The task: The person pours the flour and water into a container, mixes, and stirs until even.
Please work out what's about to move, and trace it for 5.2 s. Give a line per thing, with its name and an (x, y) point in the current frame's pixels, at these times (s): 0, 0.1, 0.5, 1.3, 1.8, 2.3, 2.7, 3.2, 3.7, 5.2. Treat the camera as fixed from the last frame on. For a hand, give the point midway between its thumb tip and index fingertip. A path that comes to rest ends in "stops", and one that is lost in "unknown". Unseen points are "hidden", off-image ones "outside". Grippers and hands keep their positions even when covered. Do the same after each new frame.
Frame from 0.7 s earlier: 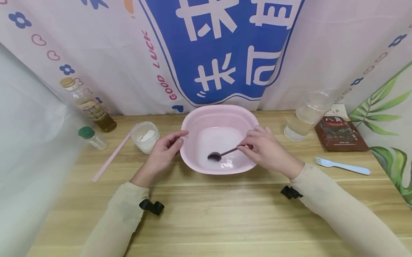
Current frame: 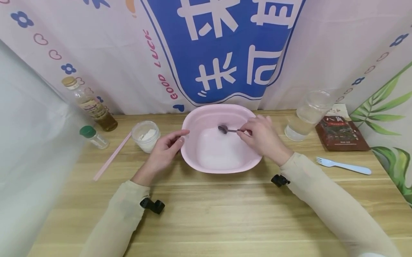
dark brown spoon: (235, 131) (229, 134) (222, 152) (241, 133) (221, 158) (229, 139) (249, 135) (232, 157) (240, 137) (242, 134)
right hand: (232, 134) (228, 136) (227, 151) (238, 135) (224, 158) (232, 140) (247, 136) (234, 156) (241, 138) (240, 136)

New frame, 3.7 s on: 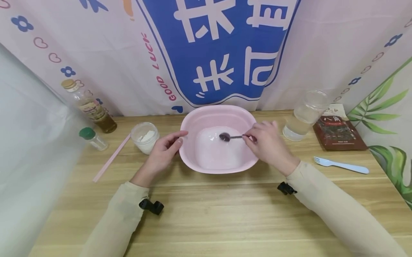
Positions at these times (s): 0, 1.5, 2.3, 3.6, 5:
dark brown spoon: (238, 137) (240, 134) (218, 155) (227, 149) (232, 155)
right hand: (238, 138) (237, 136) (223, 156) (231, 151) (236, 151)

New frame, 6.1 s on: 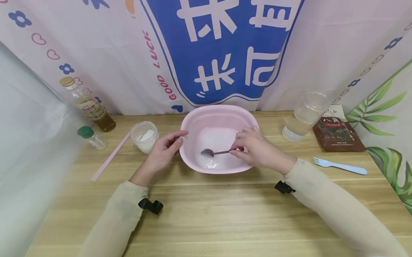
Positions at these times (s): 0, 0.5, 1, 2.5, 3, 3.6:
dark brown spoon: (221, 153) (248, 143) (261, 141) (291, 173) (290, 177) (289, 176)
right hand: (226, 153) (254, 146) (275, 146) (300, 182) (296, 187) (294, 183)

